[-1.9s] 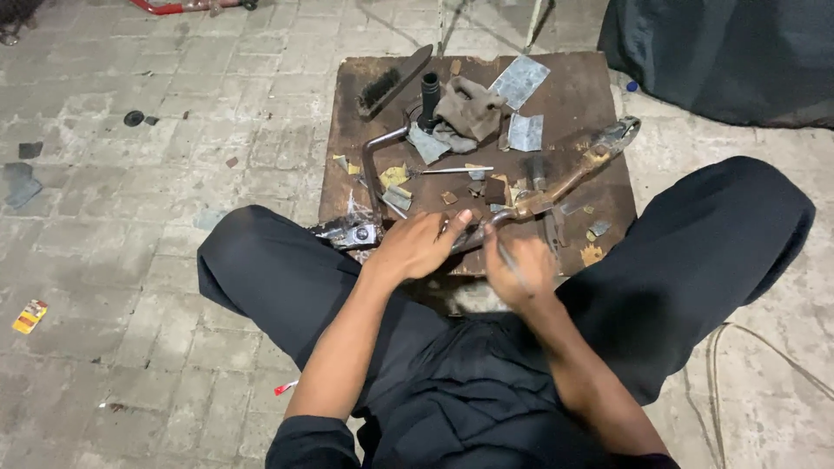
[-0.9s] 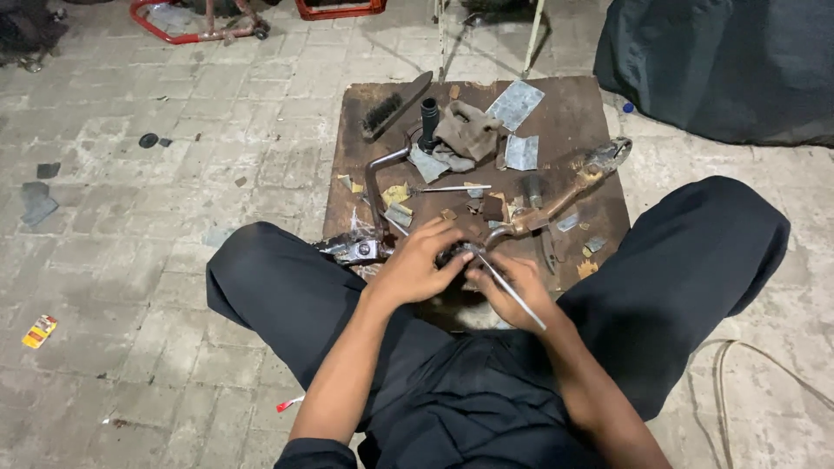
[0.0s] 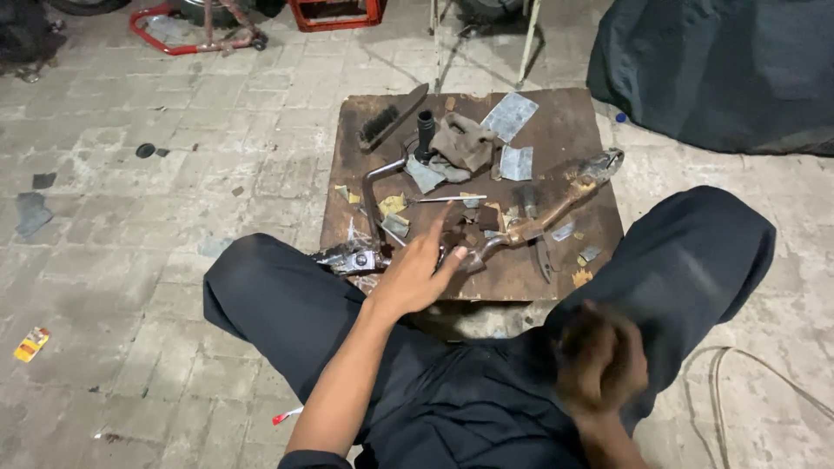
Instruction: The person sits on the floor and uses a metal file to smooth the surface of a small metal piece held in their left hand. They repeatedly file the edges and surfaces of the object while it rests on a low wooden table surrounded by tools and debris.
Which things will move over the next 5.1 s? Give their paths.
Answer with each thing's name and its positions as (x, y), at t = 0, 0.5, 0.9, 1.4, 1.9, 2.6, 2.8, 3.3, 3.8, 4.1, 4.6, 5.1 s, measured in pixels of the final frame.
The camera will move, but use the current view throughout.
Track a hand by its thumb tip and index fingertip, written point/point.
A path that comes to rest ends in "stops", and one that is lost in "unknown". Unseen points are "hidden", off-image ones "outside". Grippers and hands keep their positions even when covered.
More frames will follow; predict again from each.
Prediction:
thin metal file: (495, 285) (489, 280) (485, 281) (484, 281) (483, 280) (489, 279) (492, 280) (512, 306) (571, 260) (562, 267) stops
left hand: (459, 252)/(446, 205) (457, 248)/(443, 225) (456, 251)/(445, 226) (456, 253)/(444, 234) (457, 252)/(445, 234) (457, 253)/(447, 233) (457, 251)/(446, 234) (472, 264)/(452, 236) (459, 260)/(450, 235) stops
right hand: (603, 326)/(591, 308) (499, 310)/(497, 310) (497, 308)/(491, 300) (500, 301)/(487, 305) (498, 303)/(487, 307) (511, 303)/(496, 294) (517, 302)/(506, 287) (493, 299)/(488, 284) (554, 239)/(546, 245) (550, 241)/(533, 259) (554, 242)/(543, 263) (549, 231)/(548, 251)

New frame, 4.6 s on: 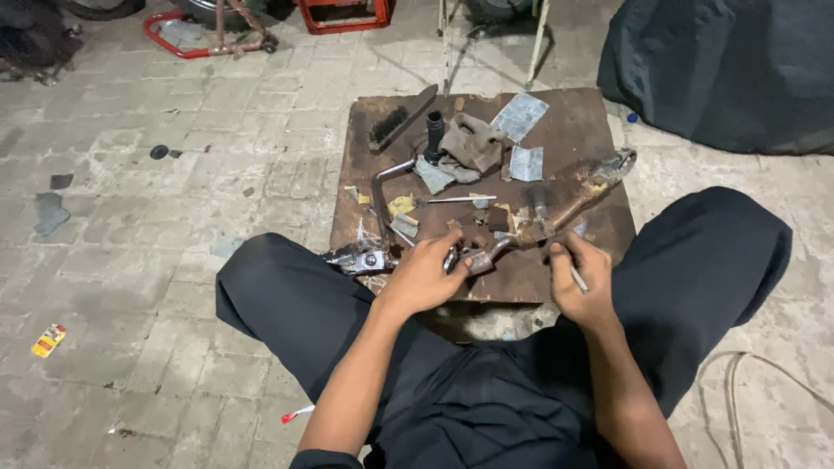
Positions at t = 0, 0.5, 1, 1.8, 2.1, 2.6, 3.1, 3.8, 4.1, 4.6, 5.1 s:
thin metal file: (573, 272) (570, 269) (568, 275) (578, 271) (579, 270) (576, 272) (542, 288) (523, 301) (520, 305) (528, 297) (514, 309)
left hand: (464, 264)/(459, 241) (462, 265)/(457, 239) (463, 264)/(455, 239) (460, 268)/(455, 239) (461, 269)/(455, 239) (462, 268)/(453, 239) (459, 256)/(449, 237) (461, 249)/(450, 238) stops
right hand: (559, 244)/(548, 265) (554, 233)/(553, 253) (545, 243)/(546, 272) (559, 239)/(547, 254) (569, 238)/(555, 254) (547, 246)/(536, 263) (514, 261)/(510, 276) (492, 279)/(489, 292) (483, 278)/(477, 292) (495, 271)/(489, 275) (469, 281)/(480, 273)

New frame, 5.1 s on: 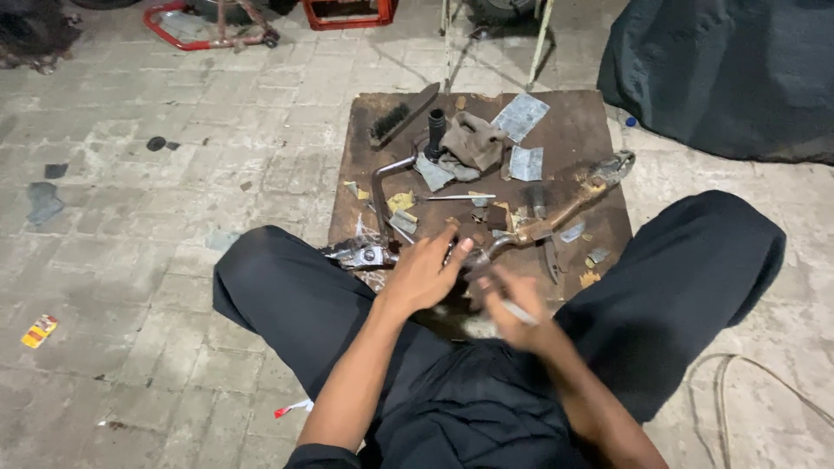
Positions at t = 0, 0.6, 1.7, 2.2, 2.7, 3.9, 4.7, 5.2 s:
thin metal file: (515, 309) (503, 318) (574, 293) (578, 266) (570, 268) (567, 282) stops
left hand: (466, 244)/(453, 234) (431, 240)/(435, 258) (460, 262)/(438, 257) stops
right hand: (471, 280)/(482, 272) (478, 293)/(475, 325) (549, 257)/(555, 263) (560, 226)/(553, 255) (544, 229)/(541, 256) (543, 243)/(541, 257) (542, 244)/(540, 252) (543, 243)/(539, 249)

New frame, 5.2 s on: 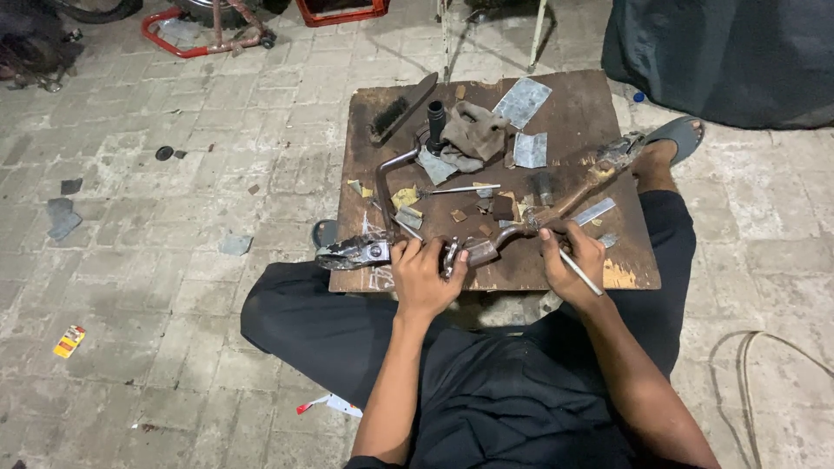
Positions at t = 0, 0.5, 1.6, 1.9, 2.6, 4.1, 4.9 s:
right hand: (547, 227)/(544, 234) (538, 233)/(543, 233) (543, 230)/(547, 228) (544, 229)/(547, 228) (548, 226)/(549, 227) (551, 229)/(544, 243) (578, 219)/(565, 236)

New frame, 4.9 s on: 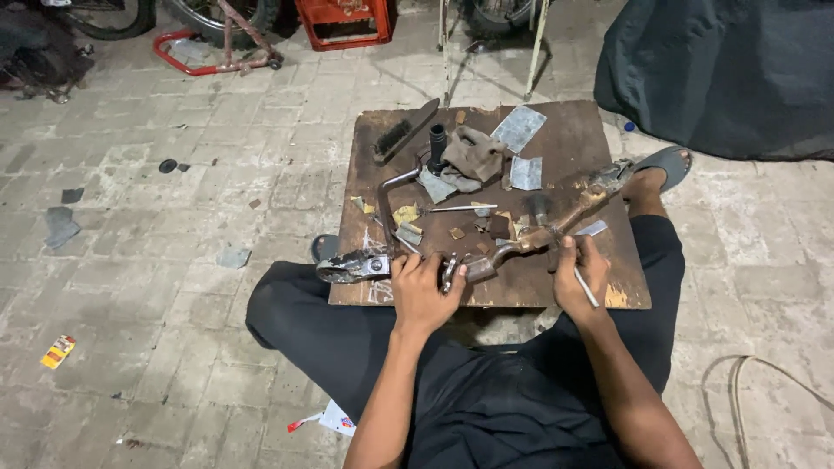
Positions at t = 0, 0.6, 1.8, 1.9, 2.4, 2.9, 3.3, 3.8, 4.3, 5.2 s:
thin metal file: (582, 284) (567, 291) (585, 266) (594, 261) (587, 272) (581, 246) (579, 253) (582, 255) (585, 266) (576, 274)
left hand: (464, 266)/(444, 266) (534, 245)/(511, 227) (517, 255)/(507, 244) stops
right hand: (575, 239)/(562, 255) (548, 250)/(548, 254) (561, 235)/(563, 239) (572, 228)/(572, 230) (545, 246)/(547, 247) (554, 238)/(562, 237) (545, 241)/(564, 247) (551, 244)/(553, 244) (544, 252)/(543, 245) (533, 256)/(534, 252)

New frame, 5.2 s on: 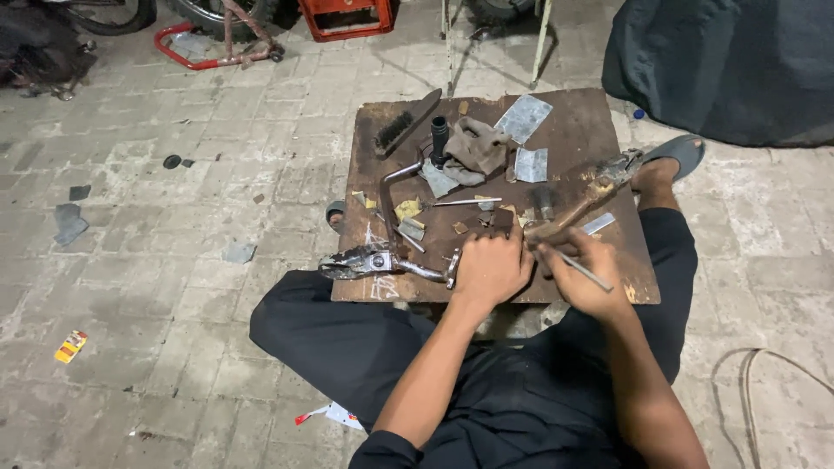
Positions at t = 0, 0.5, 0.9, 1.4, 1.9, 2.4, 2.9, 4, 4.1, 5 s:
right hand: (536, 251)/(537, 247) (572, 228)/(575, 230) (562, 231)/(566, 229) (555, 233)/(554, 229) (554, 233)/(552, 230) (555, 236)/(552, 234) (551, 239)/(549, 236) (549, 240)/(544, 246) (553, 237)/(548, 245) (557, 235)/(554, 231)

